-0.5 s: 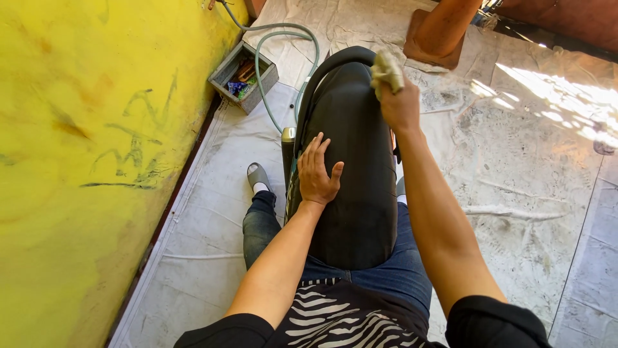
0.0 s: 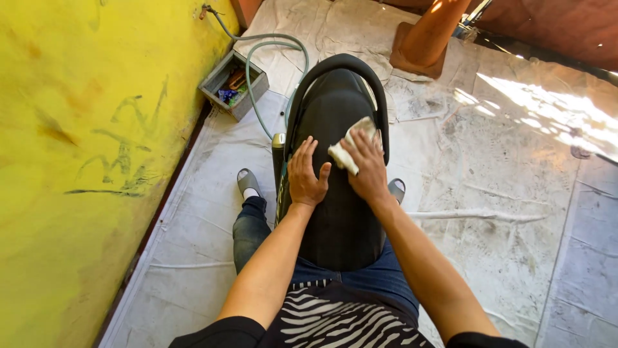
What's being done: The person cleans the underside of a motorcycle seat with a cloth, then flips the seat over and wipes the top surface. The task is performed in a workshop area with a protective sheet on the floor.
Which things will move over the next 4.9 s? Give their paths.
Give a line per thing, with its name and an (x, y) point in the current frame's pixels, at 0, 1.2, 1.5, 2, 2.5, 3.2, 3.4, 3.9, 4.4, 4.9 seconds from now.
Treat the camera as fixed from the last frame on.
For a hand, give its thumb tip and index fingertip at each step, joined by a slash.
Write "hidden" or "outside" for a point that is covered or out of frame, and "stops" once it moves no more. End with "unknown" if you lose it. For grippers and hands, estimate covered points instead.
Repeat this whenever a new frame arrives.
off-white cleaning cloth: (353, 145) (315, 126) (293, 183) (351, 203) (333, 95) (354, 211) (394, 142) (343, 99) (345, 196) (334, 158)
left hand: (331, 165)/(317, 140) (289, 170)/(277, 163) (260, 173)/(255, 168) (313, 157)/(299, 143) (307, 155)/(299, 144) (311, 165)/(297, 157) (308, 159)/(296, 151) stops
right hand: (346, 163)/(340, 140) (310, 155)/(300, 135) (287, 216)/(288, 209) (348, 216)/(337, 208) (325, 120)/(312, 100) (355, 225)/(343, 210) (388, 137)/(387, 137) (339, 115)/(336, 97) (339, 211)/(337, 199) (337, 161)/(347, 154)

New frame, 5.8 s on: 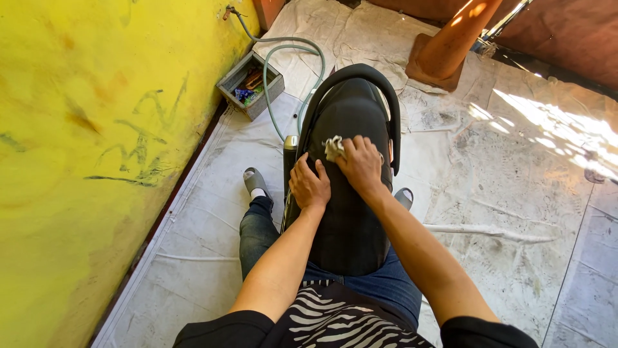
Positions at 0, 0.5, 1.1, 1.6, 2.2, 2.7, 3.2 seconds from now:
off-white cleaning cloth: (338, 149) (349, 203) (354, 98) (319, 134) (366, 108) (388, 191) (367, 131)
right hand: (334, 154)/(346, 146) (359, 210)/(364, 199) (354, 109)/(357, 93) (328, 148)/(310, 138) (377, 122)/(371, 100) (385, 200)/(393, 198) (369, 136)/(379, 115)

